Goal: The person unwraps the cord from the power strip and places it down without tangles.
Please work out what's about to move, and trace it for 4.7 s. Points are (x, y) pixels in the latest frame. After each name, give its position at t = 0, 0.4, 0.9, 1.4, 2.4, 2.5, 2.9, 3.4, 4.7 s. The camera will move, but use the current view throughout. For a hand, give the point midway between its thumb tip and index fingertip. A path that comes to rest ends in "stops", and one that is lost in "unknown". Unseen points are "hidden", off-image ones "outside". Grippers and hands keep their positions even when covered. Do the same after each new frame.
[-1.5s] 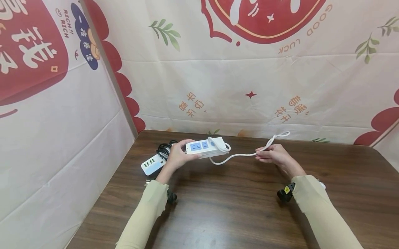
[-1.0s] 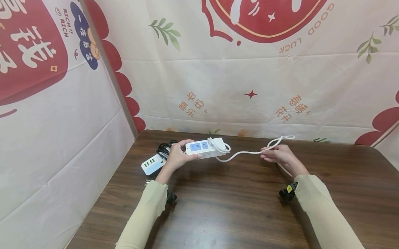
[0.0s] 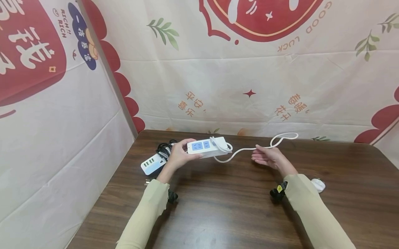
right hand: (261, 148) (247, 151) (237, 153) (237, 149) (240, 137) (240, 136) (241, 133) (246, 135) (263, 152)

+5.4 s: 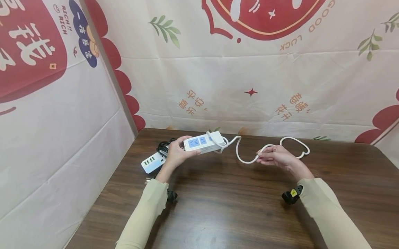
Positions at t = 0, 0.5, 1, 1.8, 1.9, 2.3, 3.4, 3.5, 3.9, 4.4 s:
right hand: (265, 155) (272, 153) (282, 152) (286, 152) (285, 152) (276, 151) (242, 147) (240, 147) (237, 144) (236, 146)

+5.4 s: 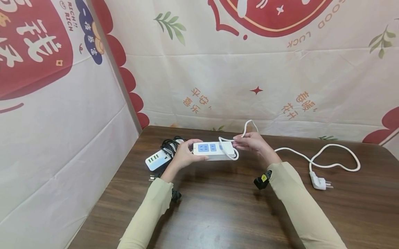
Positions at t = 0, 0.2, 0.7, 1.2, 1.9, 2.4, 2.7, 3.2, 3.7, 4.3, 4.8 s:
right hand: (241, 139) (242, 138) (256, 139) (269, 142) (282, 144) (286, 144) (284, 144) (275, 143) (271, 143) (269, 143) (267, 143)

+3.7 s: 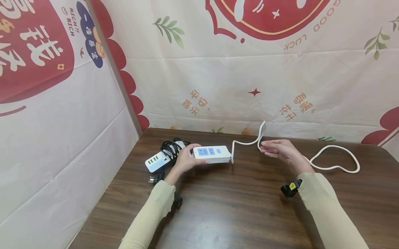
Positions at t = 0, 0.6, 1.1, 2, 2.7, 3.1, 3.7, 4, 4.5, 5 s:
white power strip with blue sockets and white cord: (211, 154) (208, 155) (208, 156) (203, 157) stops
left hand: (210, 154) (209, 155) (207, 157) (201, 154) (181, 151) (171, 151) (161, 152) (162, 156) (167, 159) (168, 159)
right hand: (269, 144) (267, 144) (265, 144) (254, 143) (245, 139) (229, 139) (206, 139) (197, 140) (190, 144) (189, 145)

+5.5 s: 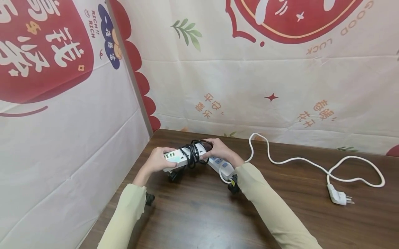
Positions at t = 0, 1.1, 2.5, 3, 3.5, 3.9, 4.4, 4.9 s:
left hand: (184, 158) (183, 153) (173, 154) (175, 154) (177, 152) stops
right hand: (205, 150) (213, 144) (211, 142) (226, 141) (241, 145) (253, 148) (269, 152) (278, 157)

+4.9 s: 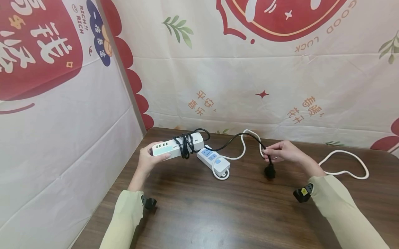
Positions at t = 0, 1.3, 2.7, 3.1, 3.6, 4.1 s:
right hand: (269, 152) (279, 154) (235, 136) (222, 138) (213, 145) (212, 149)

